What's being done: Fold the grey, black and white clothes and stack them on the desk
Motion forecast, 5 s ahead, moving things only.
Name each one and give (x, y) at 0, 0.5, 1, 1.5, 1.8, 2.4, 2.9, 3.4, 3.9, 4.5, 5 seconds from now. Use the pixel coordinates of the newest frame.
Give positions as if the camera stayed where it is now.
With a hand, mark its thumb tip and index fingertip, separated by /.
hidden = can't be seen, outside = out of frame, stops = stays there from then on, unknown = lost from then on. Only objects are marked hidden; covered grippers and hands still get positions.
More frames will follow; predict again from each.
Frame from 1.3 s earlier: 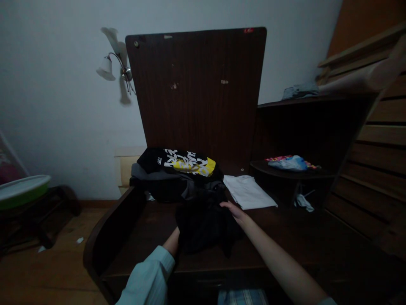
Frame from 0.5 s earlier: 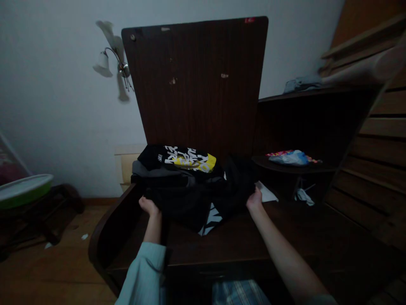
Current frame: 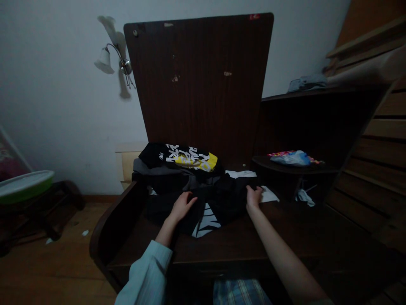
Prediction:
black garment with grey logo: (206, 206) (210, 210) (208, 212) (208, 211) (207, 213) (209, 212) (208, 200) (216, 199) (209, 213) (213, 227) (187, 179)
left hand: (194, 198)/(193, 196) (194, 198)/(197, 202) (196, 207)/(193, 212) (192, 210)/(190, 195) (191, 210)/(188, 199) (189, 212)/(193, 204) (184, 197)/(186, 197) (164, 157)/(164, 155) (158, 197)/(162, 194) (162, 237)/(175, 220) (131, 170)/(135, 167)

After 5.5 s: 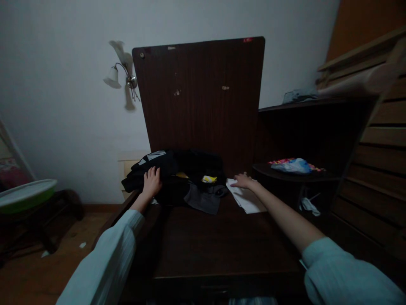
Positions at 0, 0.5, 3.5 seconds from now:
white shirt: (247, 197) (257, 194) (228, 204)
left hand: (158, 181)/(159, 169) (182, 177)/(184, 162) (179, 193)/(185, 195)
right hand: (231, 187)/(233, 181) (239, 198)/(244, 194) (240, 189)/(243, 180)

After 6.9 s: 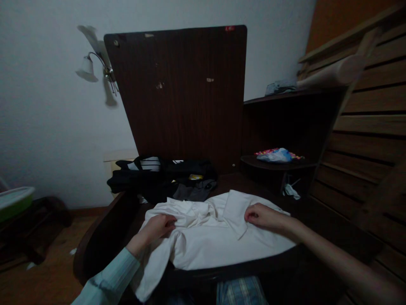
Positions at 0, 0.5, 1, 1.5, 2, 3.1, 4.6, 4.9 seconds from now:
white shirt: (209, 233) (216, 233) (211, 233) (212, 232) (211, 232) (197, 204) (196, 214) (203, 211)
left hand: (173, 228)/(177, 225) (172, 226)/(175, 227) (171, 226)/(172, 225) (172, 224)/(172, 226) (171, 224)/(173, 226) (150, 176)/(151, 178) (182, 206)/(181, 207) (182, 190)/(180, 190)
right hand: (252, 218)/(248, 223) (249, 192)/(249, 194) (258, 201)/(259, 207) (255, 206)/(249, 202) (263, 203)/(259, 208) (271, 164)/(275, 166) (235, 197)/(231, 197) (159, 245)/(162, 235)

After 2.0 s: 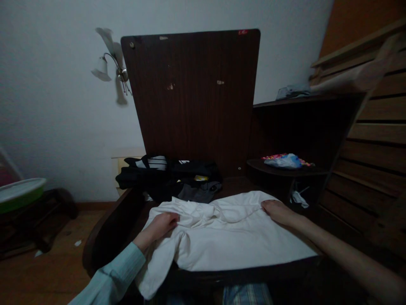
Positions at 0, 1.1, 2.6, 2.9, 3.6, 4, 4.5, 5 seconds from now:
white shirt: (219, 235) (210, 205) (203, 215) (213, 212) (213, 212) (204, 214) (211, 195) (217, 216)
left hand: (174, 224)/(176, 226) (157, 175)/(157, 177) (185, 206)/(184, 208) (186, 191)/(184, 190) (169, 173)/(171, 176) (175, 219)/(175, 208) (167, 195)/(168, 197) (168, 209)/(165, 194)
right hand: (268, 209)/(264, 213) (279, 169)/(283, 172) (240, 201)/(236, 201) (164, 244)/(167, 234) outside (247, 207)/(245, 197) (264, 179)/(262, 182) (250, 195)/(249, 186)

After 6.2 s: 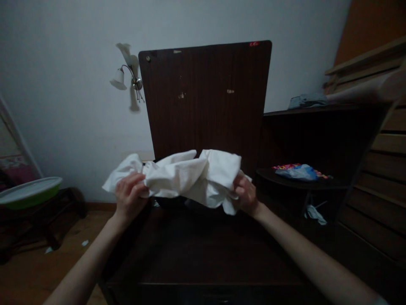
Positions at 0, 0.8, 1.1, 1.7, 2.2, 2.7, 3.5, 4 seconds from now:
right hand: (227, 192)/(227, 192) (236, 195)/(235, 196) (246, 203)/(245, 204) (249, 204)/(247, 199) (219, 227)/(218, 215) (218, 229)/(219, 215) unknown

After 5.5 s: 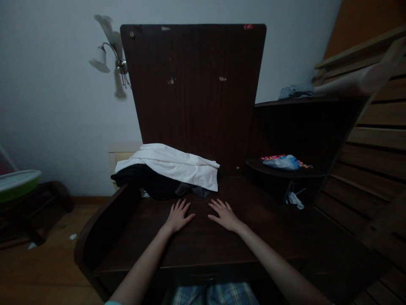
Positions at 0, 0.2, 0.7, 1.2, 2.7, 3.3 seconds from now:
white shirt: (173, 165) (173, 165) (173, 165) (173, 165) (179, 180) (167, 184)
left hand: (194, 214)/(190, 203) (194, 214)/(190, 203) (191, 212)/(190, 204) (186, 206)/(189, 205) (168, 191)/(168, 185) (187, 206)/(186, 212)
right hand: (208, 216)/(208, 205) (208, 215)/(208, 205) (221, 191)/(218, 191) (223, 188)/(217, 189) (213, 203)/(215, 205) (210, 199)/(208, 199)

